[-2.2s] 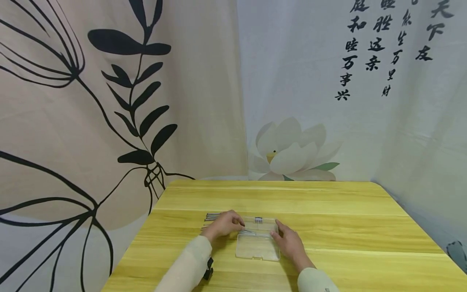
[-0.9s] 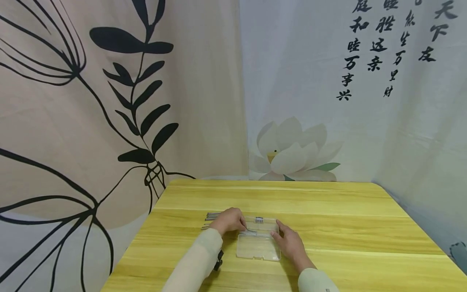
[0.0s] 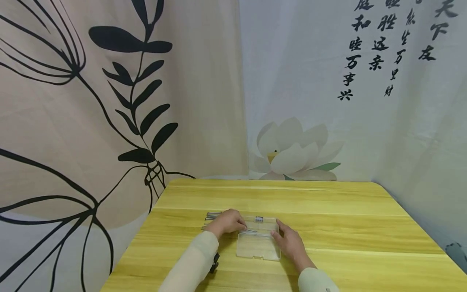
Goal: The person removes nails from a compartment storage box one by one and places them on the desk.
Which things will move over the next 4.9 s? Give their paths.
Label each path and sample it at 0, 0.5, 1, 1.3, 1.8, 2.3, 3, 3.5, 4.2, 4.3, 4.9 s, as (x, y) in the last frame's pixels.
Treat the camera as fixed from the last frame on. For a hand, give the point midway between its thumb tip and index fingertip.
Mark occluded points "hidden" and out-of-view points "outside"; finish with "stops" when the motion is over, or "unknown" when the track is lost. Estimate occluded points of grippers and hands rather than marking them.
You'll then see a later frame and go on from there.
silver metal nail: hidden hidden hidden hidden hidden hidden (242, 211) (233, 210) (217, 216) (215, 218) (210, 227)
left hand: (242, 229) (242, 230) (242, 231) (241, 229) (240, 230) (245, 229) (235, 214) (225, 210) (208, 216) (206, 218) (203, 227)

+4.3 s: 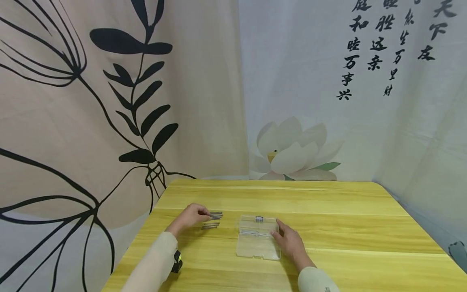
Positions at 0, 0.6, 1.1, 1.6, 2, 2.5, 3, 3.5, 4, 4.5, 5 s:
silver metal nail: (215, 217) (211, 227) (212, 228) (211, 228) stops
left hand: (207, 217) (204, 227) (205, 229) (203, 229) (204, 225) (220, 218) (238, 219) (244, 224) (245, 226) (245, 228) (246, 230)

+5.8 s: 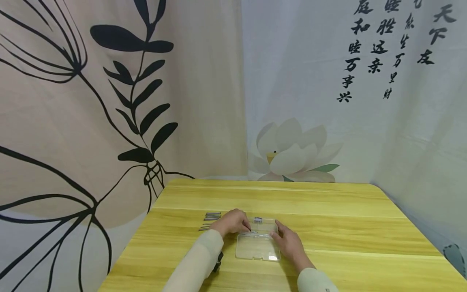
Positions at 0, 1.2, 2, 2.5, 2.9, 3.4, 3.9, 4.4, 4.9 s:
silver metal nail: hidden hidden (245, 215) (236, 213) (226, 214) (215, 216) (211, 222) (209, 228) (209, 230)
left hand: (246, 232) (245, 222) (237, 215) (227, 214) (218, 214) (207, 217) (202, 223) (202, 228) (203, 229)

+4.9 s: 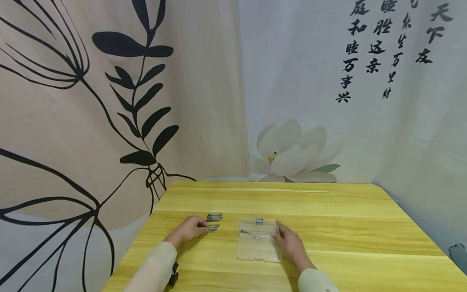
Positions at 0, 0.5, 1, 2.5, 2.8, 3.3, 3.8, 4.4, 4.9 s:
left hand: (204, 230) (203, 231) (206, 225) (241, 222) (240, 224) (240, 227) (241, 230) stops

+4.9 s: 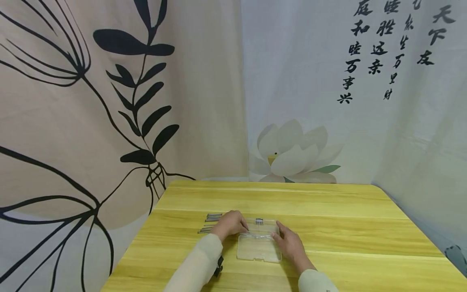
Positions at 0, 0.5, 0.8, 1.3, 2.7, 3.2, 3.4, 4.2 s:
left hand: (243, 232) (243, 227) (251, 225) (257, 232) stops

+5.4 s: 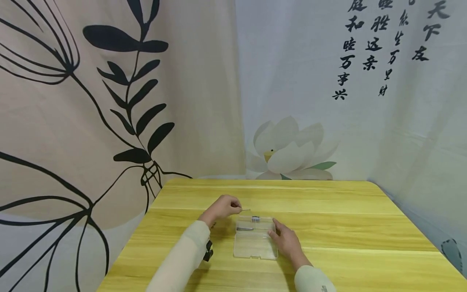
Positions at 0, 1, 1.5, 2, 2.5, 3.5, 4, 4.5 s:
silver metal nail: (246, 210) (219, 211) (208, 220) (204, 228) (203, 231) (198, 232) stops
left hand: (238, 211) (211, 212) (199, 221) (196, 229) (196, 231) (205, 220) (230, 215) (240, 222)

